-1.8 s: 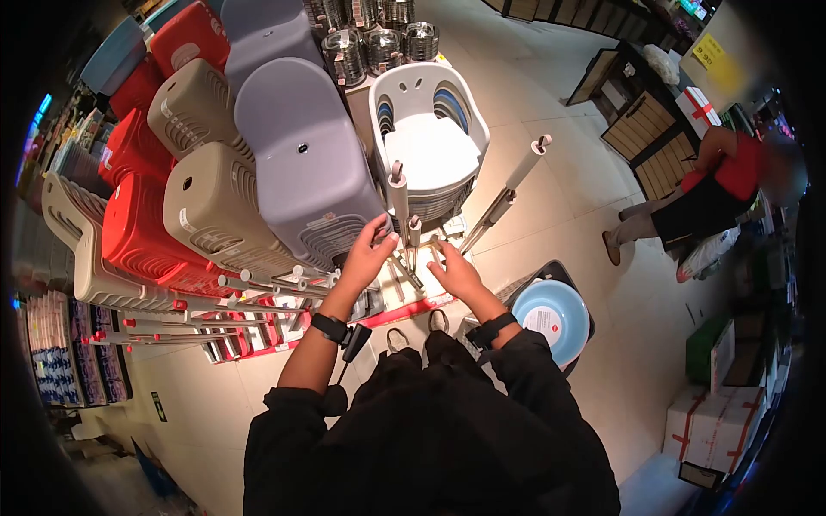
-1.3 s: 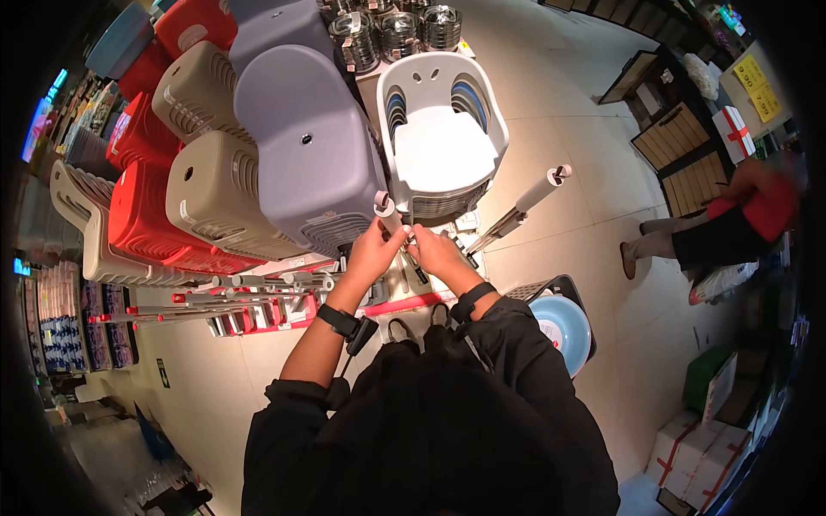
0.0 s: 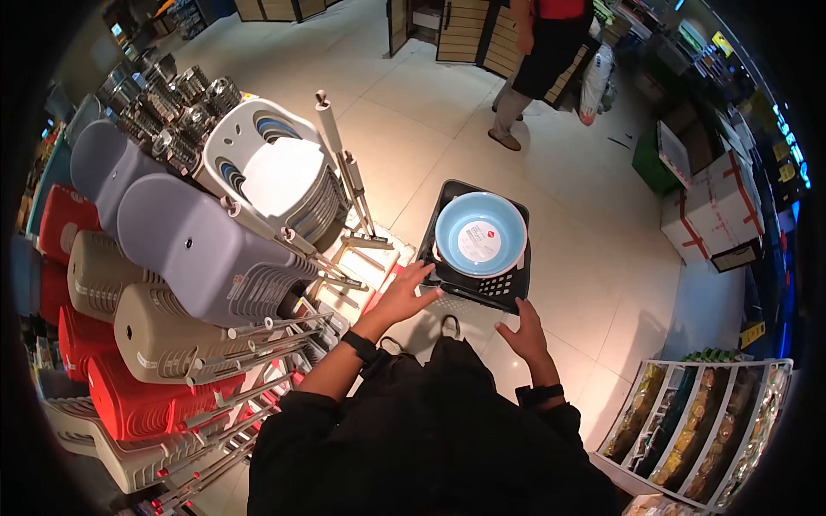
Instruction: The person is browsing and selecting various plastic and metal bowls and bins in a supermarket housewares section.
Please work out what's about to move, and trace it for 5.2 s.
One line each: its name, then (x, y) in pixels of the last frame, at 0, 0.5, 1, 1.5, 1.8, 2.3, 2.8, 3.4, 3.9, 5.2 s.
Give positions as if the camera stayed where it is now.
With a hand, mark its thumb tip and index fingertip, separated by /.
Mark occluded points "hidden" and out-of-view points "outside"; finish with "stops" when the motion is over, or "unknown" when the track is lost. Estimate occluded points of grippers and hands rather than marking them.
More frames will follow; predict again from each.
black shopping basket cart: (478, 248) (469, 248) (465, 238) (462, 219) (458, 207) (452, 189) (444, 170) (428, 143) (411, 120) (365, 84)
left hand: (439, 291)/(430, 263) (468, 295)/(454, 275) (477, 283)/(461, 272) (484, 256)/(467, 247) (484, 242)/(468, 233) (475, 216)/(458, 209) (466, 183)/(449, 182) (454, 145)/(439, 147) (437, 118)/(424, 123) (386, 71)/(374, 80)
right hand: (501, 320)/(520, 297) (509, 312)/(524, 282) (522, 292)/(530, 271) (529, 256)/(533, 244) (529, 235)/(532, 223) (520, 212)/(522, 200) (509, 181)/(509, 169) (491, 140)/(491, 131) (470, 111)/(467, 101) (411, 65)/(410, 60)

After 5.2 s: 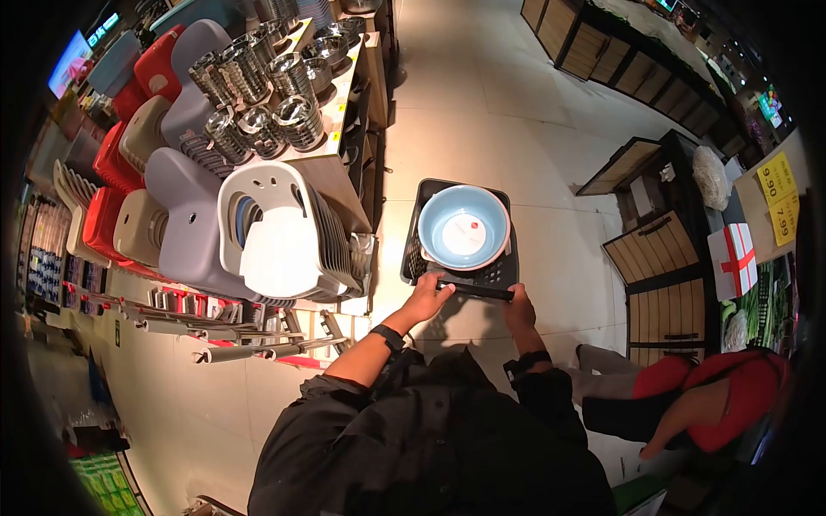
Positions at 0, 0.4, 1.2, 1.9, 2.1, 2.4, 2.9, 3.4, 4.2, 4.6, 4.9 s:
black shopping basket cart: (462, 240) (465, 225) (434, 234) (434, 234) (434, 234) (434, 234) (457, 222) (461, 219) (458, 179) (453, 159) (451, 143)
gray-handled mop: (277, 351) (277, 351) (277, 351) (290, 355) (288, 337) (290, 357) (281, 352) stops
left hand: (451, 286)/(440, 272) (452, 262)/(436, 250) (286, 377)/(270, 380) (272, 346)/(269, 348) (268, 328)/(264, 332) (287, 353)/(273, 354) (376, 313)/(361, 304) (461, 265)/(448, 247) (466, 215)/(456, 207) (464, 191)/(457, 185) (461, 171)/(454, 166)
right hand: (503, 294)/(511, 287) (502, 275)/(510, 262) (325, 336)/(315, 318) (293, 364)/(289, 354) (286, 348)/(283, 334) (331, 308)/(329, 284) (482, 271)/(490, 245) (509, 269)/(510, 258) (500, 215)/(501, 205) (502, 190)/(502, 181) (496, 168)/(495, 158)

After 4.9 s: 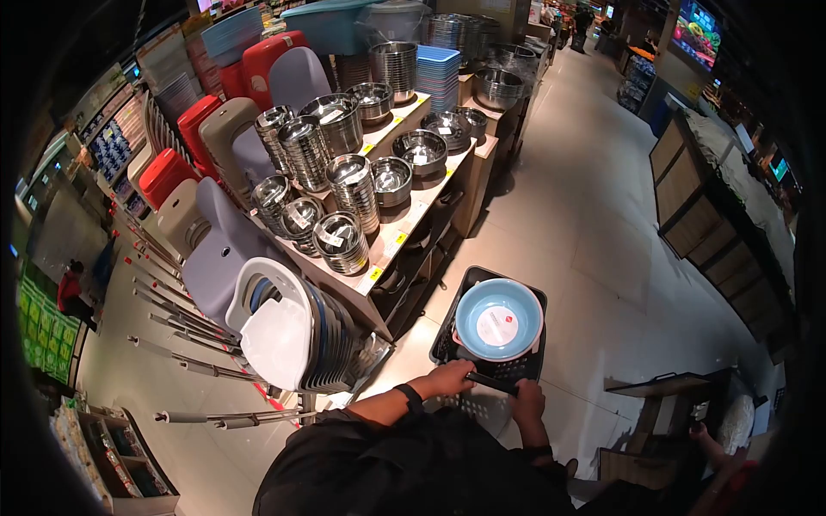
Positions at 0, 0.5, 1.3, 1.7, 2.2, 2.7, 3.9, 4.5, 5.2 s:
black shopping basket cart: (492, 334) (498, 309) (507, 284) (513, 277) (520, 266) (516, 264) (516, 248) stops
left hand: (473, 384)/(472, 371) (487, 345)/(486, 333) (496, 296)/(496, 285) (503, 286)/(504, 274) (515, 266)/(511, 247) (517, 267)/(508, 240) (313, 248)/(308, 253) (320, 242)/(300, 244) (313, 267)/(327, 258)
right hand: (512, 394)/(518, 384) (527, 355)/(533, 347) (533, 313)/(542, 305) (541, 298)/(546, 291) (544, 278)/(550, 270) (541, 273)/(547, 266) (354, 229)/(355, 229) (358, 216)/(367, 223) (358, 152)/(349, 162)

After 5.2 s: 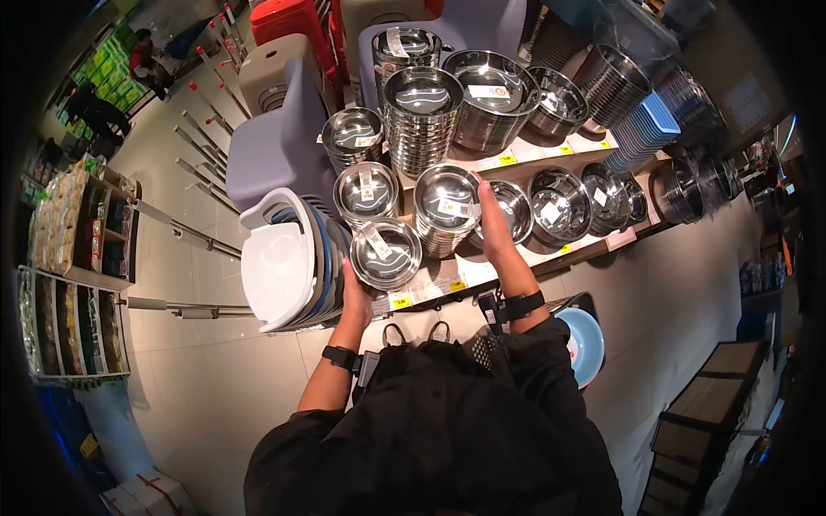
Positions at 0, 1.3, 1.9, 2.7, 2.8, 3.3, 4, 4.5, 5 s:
black shopping basket cart: (558, 346) (558, 346) (558, 346) (566, 357) (572, 356) (608, 346) (643, 318) (677, 255) (677, 255)
left hand: (342, 256)/(369, 249) (475, 248)/(465, 244) (486, 246)/(463, 232) (555, 386)/(561, 369) (560, 384)/(563, 370) (602, 361)/(602, 350) (641, 330)/(634, 319) (550, 243)/(534, 236) (539, 229)/(518, 221)
right hand: (487, 178)/(470, 170) (535, 229)/(532, 228) (526, 226)/(536, 218) (559, 418)/(572, 412) (564, 416)/(575, 411) (608, 392)/(613, 387) (643, 357)/(646, 353) (625, 219)/(623, 202) (567, 173)/(565, 174)

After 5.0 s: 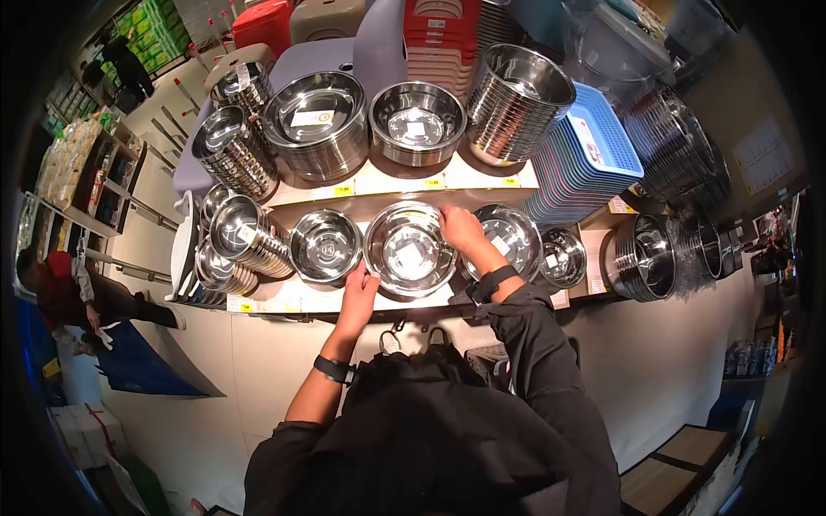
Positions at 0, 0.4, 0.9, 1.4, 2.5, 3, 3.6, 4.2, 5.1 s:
black shopping basket cart: (497, 364) (497, 364) (497, 364) (497, 364) (580, 403) (594, 403) (614, 383) (629, 366) (657, 349)
left hand: (376, 272)/(366, 258) (384, 269)/(364, 248) (479, 280)/(458, 261) (481, 281)/(460, 260) (534, 418)/(543, 403) (556, 416)/(564, 400) (541, 367)/(532, 356) (559, 336)/(546, 326) (552, 267)/(549, 268)
right hand: (440, 212)/(444, 213) (451, 208)/(451, 201) (541, 227)/(539, 220) (547, 222)/(536, 219) (529, 435)/(536, 436) (552, 427)/(555, 432) (582, 416)/(587, 417) (611, 401)/(615, 403) (595, 276)/(596, 257)

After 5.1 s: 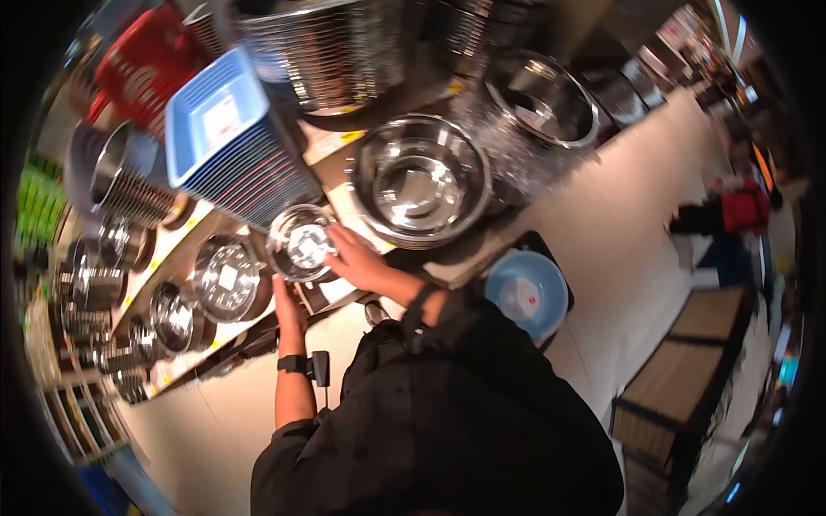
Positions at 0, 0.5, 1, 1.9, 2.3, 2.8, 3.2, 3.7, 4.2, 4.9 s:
blue rectangular plastic basket: (216, 116) (216, 116) (216, 116) (218, 115) (216, 110) (208, 106) (173, 88) (411, 57) (629, 203) (572, 283)
left hand: (274, 271)/(289, 265) (272, 261)/(279, 253) (270, 263)/(280, 254) (173, 183)/(176, 175) (181, 164)/(180, 151) (172, 162)/(168, 153) (134, 186)/(127, 165) (261, 261)/(246, 159) (574, 271)/(560, 209) (544, 269)/(548, 263)
right hand: (325, 255)/(332, 224) (319, 216)/(334, 199) (315, 224)/(319, 209) (245, 111)/(268, 89) (247, 104)/(261, 94) (244, 91)/(259, 80) (219, 87)/(226, 64) (580, 233)/(584, 179) (661, 315)/(668, 293) (571, 328)/(571, 327)

